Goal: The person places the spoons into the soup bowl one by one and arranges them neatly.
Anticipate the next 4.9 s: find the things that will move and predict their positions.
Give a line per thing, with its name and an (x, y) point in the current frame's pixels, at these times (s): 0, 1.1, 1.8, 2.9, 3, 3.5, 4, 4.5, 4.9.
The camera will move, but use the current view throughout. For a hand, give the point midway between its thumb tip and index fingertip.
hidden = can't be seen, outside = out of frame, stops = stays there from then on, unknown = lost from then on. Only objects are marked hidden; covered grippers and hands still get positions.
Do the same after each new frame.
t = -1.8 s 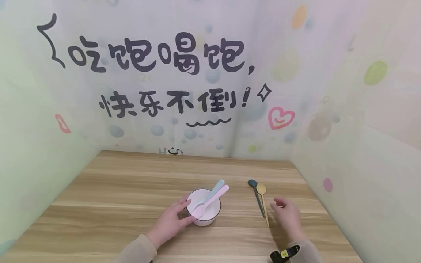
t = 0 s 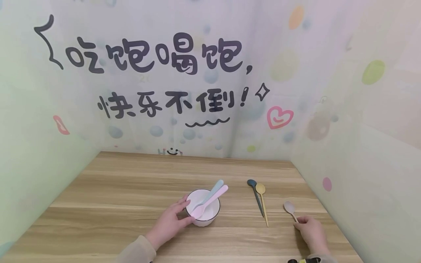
beige-grey long-handled spoon: (296, 220) (295, 219) (294, 219) (290, 214) (289, 212) (288, 209) (284, 204) (278, 199) (272, 195)
right hand: (294, 222) (294, 224) (292, 221) (290, 218) (290, 217) (288, 214) (284, 208) (279, 204) (272, 200)

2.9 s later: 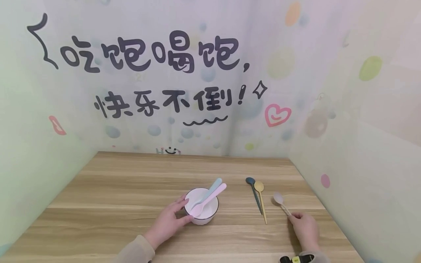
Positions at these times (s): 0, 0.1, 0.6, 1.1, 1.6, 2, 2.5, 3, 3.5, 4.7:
beige-grey long-handled spoon: (288, 211) (287, 210) (286, 207) (282, 201) (277, 197) (270, 193) (258, 192) (246, 192) (232, 195) (215, 203)
right hand: (289, 215) (288, 214) (286, 211) (282, 205) (277, 201) (270, 197) (259, 197) (247, 196) (234, 199) (220, 203)

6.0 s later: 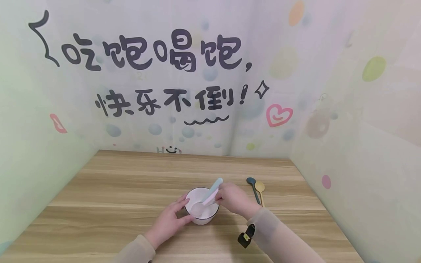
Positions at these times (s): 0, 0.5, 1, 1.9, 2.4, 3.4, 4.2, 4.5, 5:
right hand: (216, 203) (214, 202) (214, 202) (212, 198) (213, 198) (222, 192) (243, 190) (251, 191) (259, 194)

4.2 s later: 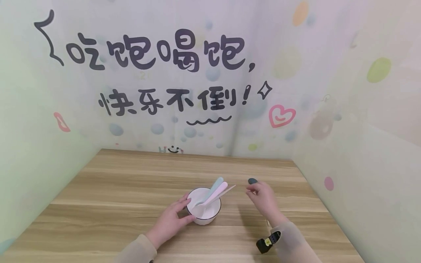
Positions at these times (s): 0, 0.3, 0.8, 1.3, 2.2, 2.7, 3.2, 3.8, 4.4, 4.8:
right hand: (245, 191) (253, 192) (261, 195) (265, 197) (265, 201) (266, 202) stops

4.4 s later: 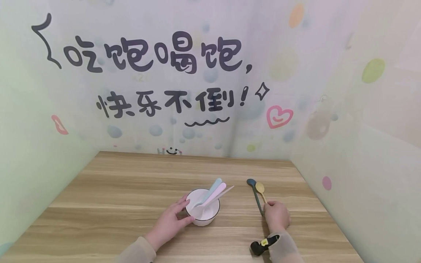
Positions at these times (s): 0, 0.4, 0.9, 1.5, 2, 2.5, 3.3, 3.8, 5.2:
yellow long-handled spoon: (266, 201) (267, 199) (267, 195) (265, 189) (257, 183) (246, 182) (233, 189) (226, 196) (216, 205)
right hand: (266, 204) (267, 202) (268, 198) (264, 191) (257, 185) (247, 186) (234, 192) (229, 198) (220, 205)

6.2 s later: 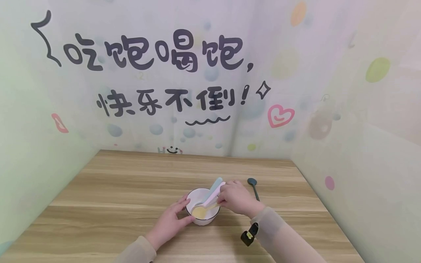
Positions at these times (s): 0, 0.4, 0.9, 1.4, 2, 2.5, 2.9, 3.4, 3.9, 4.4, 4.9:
right hand: (219, 205) (218, 203) (220, 199) (220, 197) (221, 197) (225, 197) (229, 197) (234, 199) (241, 198) (246, 195) (253, 193)

